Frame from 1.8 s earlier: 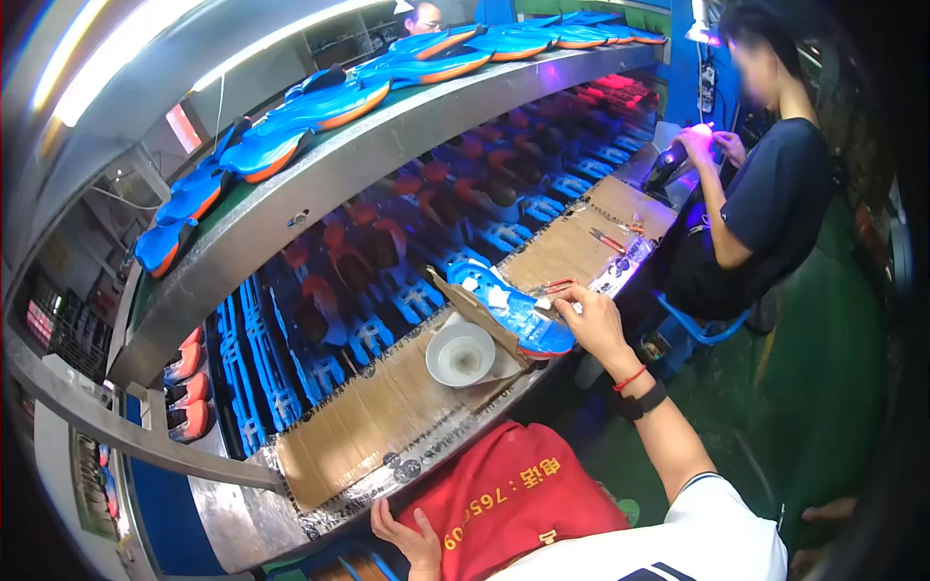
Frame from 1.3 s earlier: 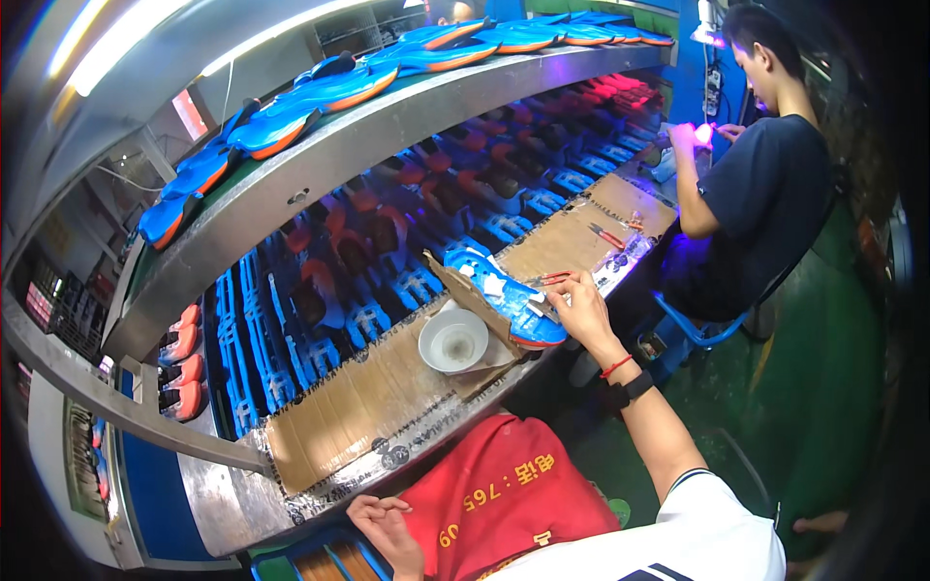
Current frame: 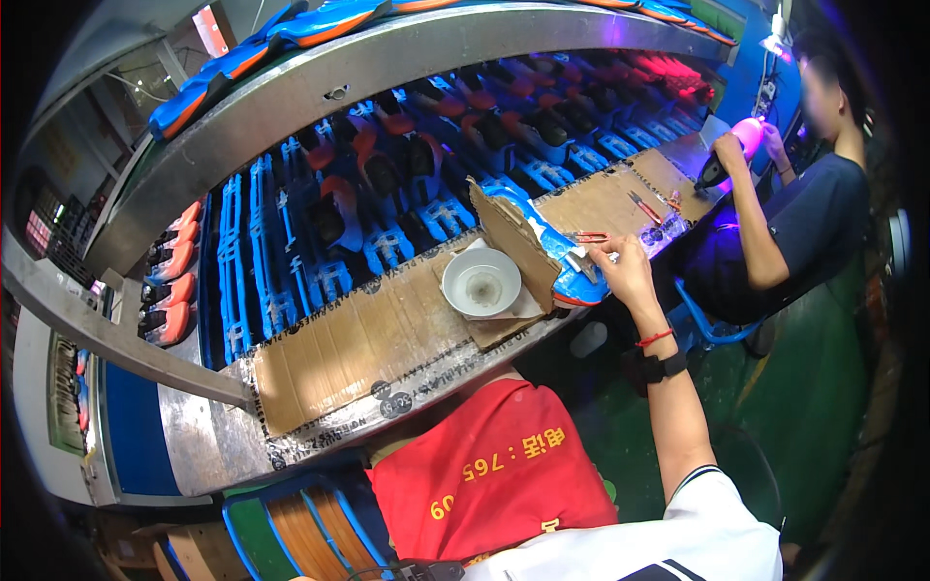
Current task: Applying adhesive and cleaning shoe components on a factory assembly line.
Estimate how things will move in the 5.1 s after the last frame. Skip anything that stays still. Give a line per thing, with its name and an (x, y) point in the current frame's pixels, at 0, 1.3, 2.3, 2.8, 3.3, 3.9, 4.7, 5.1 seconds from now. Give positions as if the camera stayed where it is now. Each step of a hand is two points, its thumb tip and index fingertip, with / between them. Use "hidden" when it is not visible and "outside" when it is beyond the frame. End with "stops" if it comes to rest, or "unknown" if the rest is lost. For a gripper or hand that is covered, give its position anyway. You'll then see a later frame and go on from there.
red-handled thread snips: (587, 237) (587, 237) (632, 289) (622, 293) (624, 285) (624, 288) (627, 283) (624, 296)
metal clip with white pad: hidden (473, 420) (476, 430) (483, 436) stops
right hand: (592, 252)/(599, 252) (586, 303)/(582, 296) (645, 285)/(638, 287) (635, 290)/(630, 287) (635, 282)/(629, 281) (635, 284)/(629, 284) (638, 281)/(631, 280) (636, 302)/(629, 300)

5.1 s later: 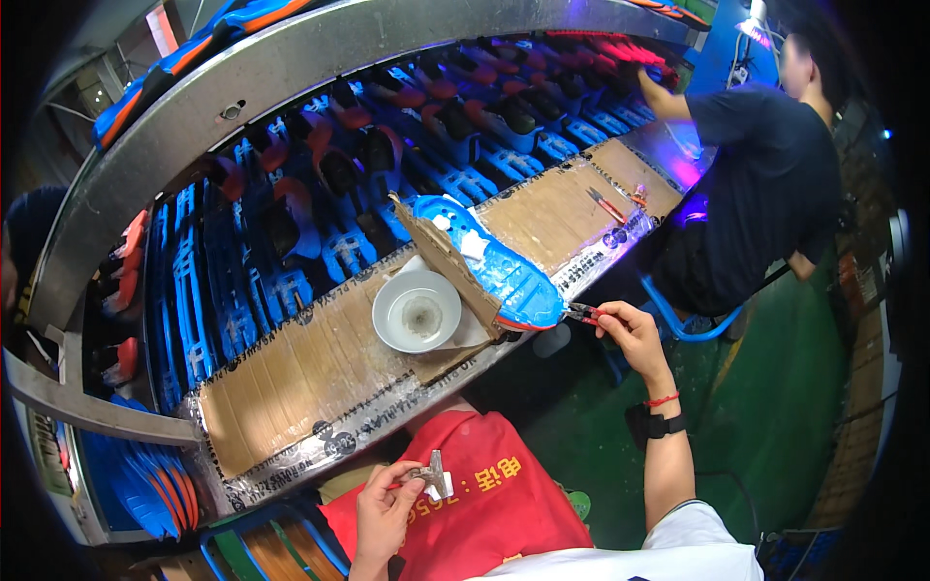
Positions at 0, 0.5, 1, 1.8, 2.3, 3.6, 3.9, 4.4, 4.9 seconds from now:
red-handled thread snips: (586, 314) (588, 317) (585, 326) (566, 338) (574, 338) (464, 466) (435, 461) (428, 455) (427, 465)
metal clip with white pad: (434, 476) (436, 477) (439, 487) (463, 500) (460, 491) (415, 462) (400, 463) stops
left hand: (420, 480)/(420, 465) (423, 482)/(422, 467) (422, 493)/(422, 478) (452, 505)/(455, 490) (447, 497)/(448, 481) (405, 477)/(393, 453) (393, 478)/(377, 451) (394, 483)/(382, 458) (382, 480)/(378, 460)
right hand: (599, 320)/(592, 316) (599, 329)/(594, 326) (583, 337)/(580, 334) (544, 348)/(545, 342) (549, 346)/(552, 341) (475, 478)/(485, 459) (458, 472)/(467, 457) (456, 465)/(464, 452) (453, 476)/(458, 462)

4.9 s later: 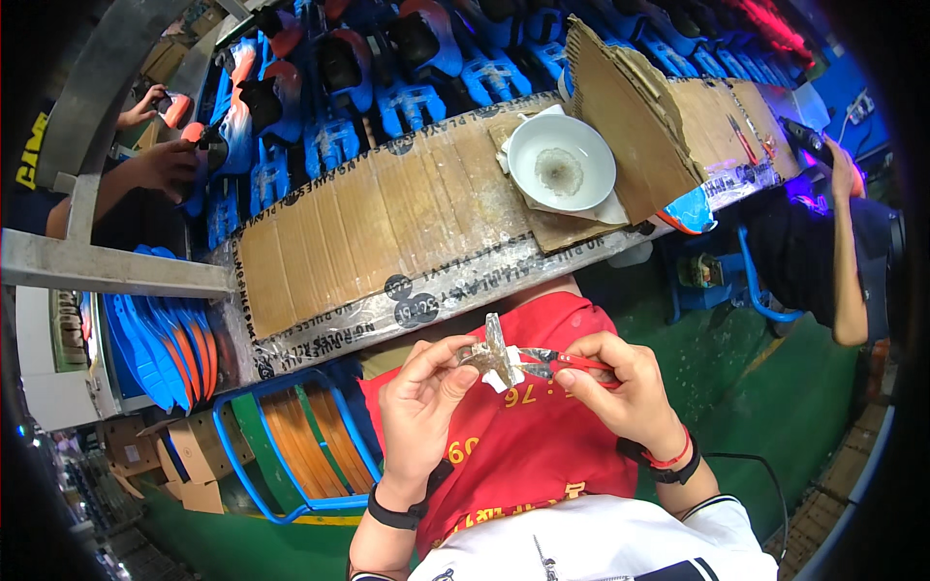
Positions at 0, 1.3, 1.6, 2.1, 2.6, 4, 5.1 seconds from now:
metal clip with white pad: (496, 354) (492, 352) (500, 355) (489, 350) (489, 346) (481, 335) (488, 335)
left hand: (475, 368)/(472, 341) (475, 368)/(467, 333) (482, 370)/(475, 338) (474, 363)/(465, 330) (475, 364)/(465, 331) (464, 361)/(454, 328) (474, 362)/(459, 327)

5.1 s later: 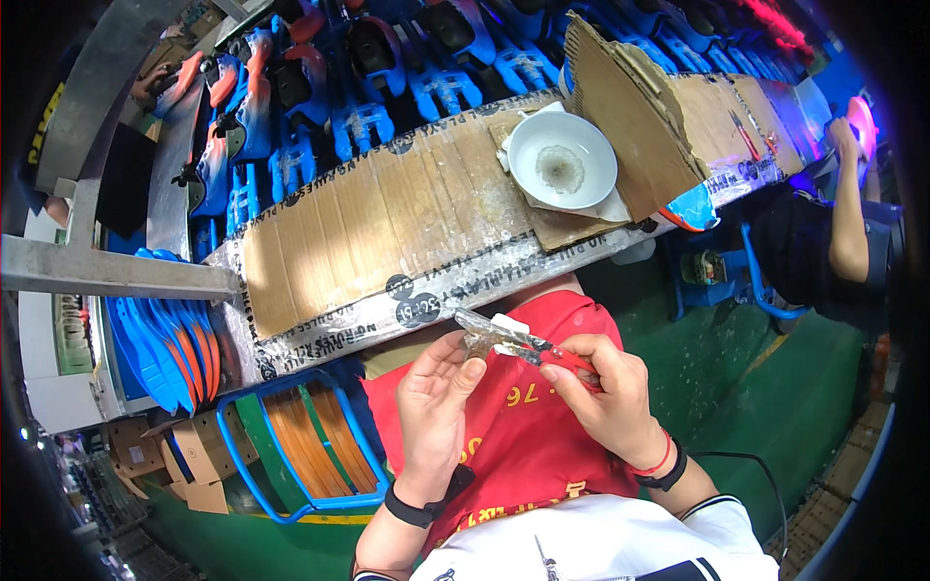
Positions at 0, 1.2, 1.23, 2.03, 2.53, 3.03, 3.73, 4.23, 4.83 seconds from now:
metal clip with white pad: (490, 334) (483, 332) (483, 332) (492, 340) (498, 350) (494, 354) stops
left hand: (476, 362)/(461, 327) (469, 365)/(456, 330) (470, 366)/(457, 331) (475, 370)/(464, 334) (474, 371)/(470, 335) (467, 370)/(469, 337) (473, 371)/(474, 339) stops
right hand: (543, 371)/(563, 350) (554, 368)/(574, 347) (553, 368)/(573, 346) (556, 367)/(572, 348) (565, 363)/(567, 349) (560, 375)/(558, 361) (562, 383)/(568, 368) (566, 370)/(575, 354) (560, 384)/(574, 368)

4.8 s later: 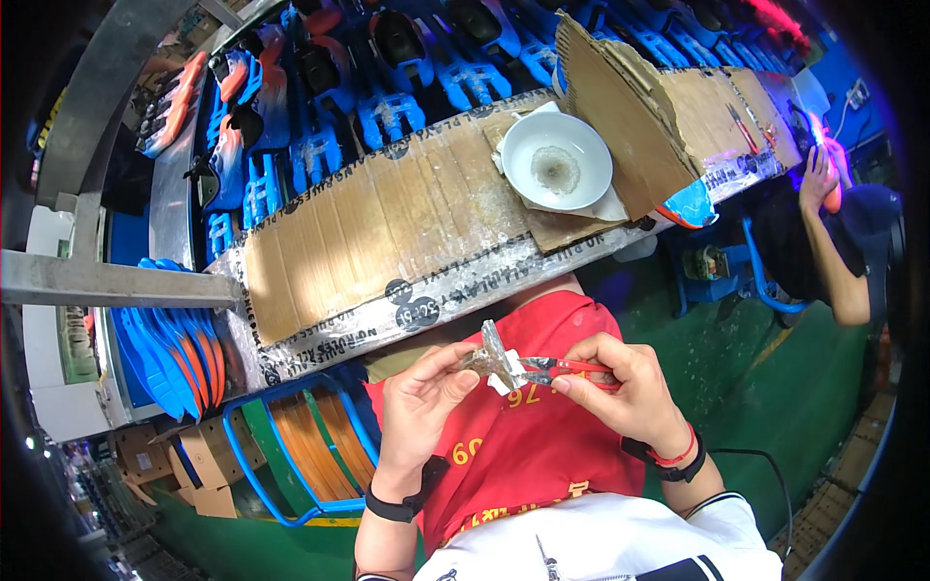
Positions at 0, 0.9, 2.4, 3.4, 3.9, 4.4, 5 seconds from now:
metal clip with white pad: (496, 360) (501, 362) (505, 380) (508, 376) (511, 377) stops
left hand: (475, 377)/(474, 345) (483, 381)/(481, 346) (477, 412)/(492, 407) (484, 412)/(498, 407) (489, 419)/(503, 406) (491, 422)/(506, 406) (491, 421)/(511, 406)

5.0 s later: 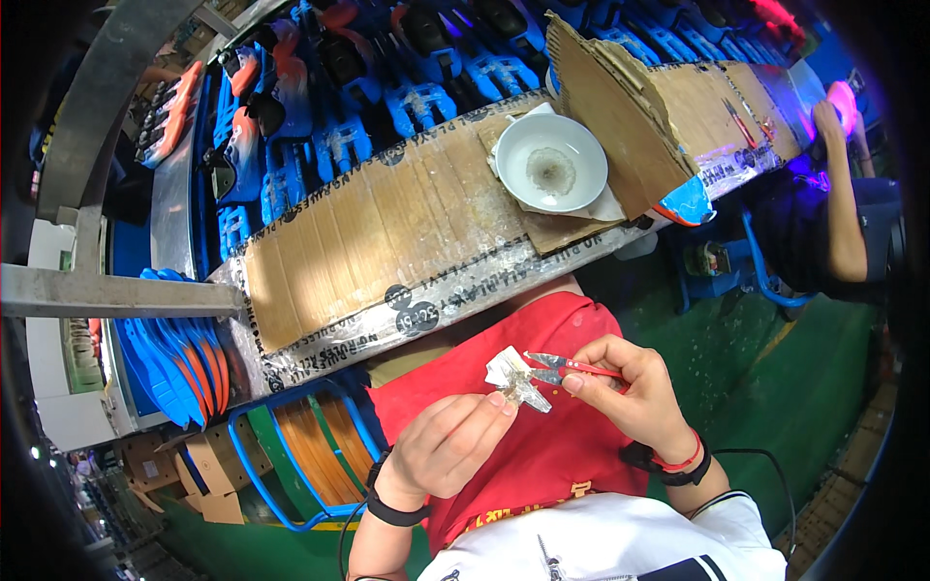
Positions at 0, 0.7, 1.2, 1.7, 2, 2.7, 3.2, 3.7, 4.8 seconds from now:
red-handled thread snips: (565, 369) (566, 362) (645, 288) (707, 246) (694, 242) (692, 245) (703, 243) (704, 247) (709, 258)
right hand: (568, 381)/(571, 373) (569, 376)/(573, 366) (645, 304)/(656, 299) (709, 252)/(715, 248) (699, 260)/(710, 250) (704, 274)/(711, 256) (720, 275)/(715, 245) (723, 284)/(716, 255) (717, 272)/(712, 254)

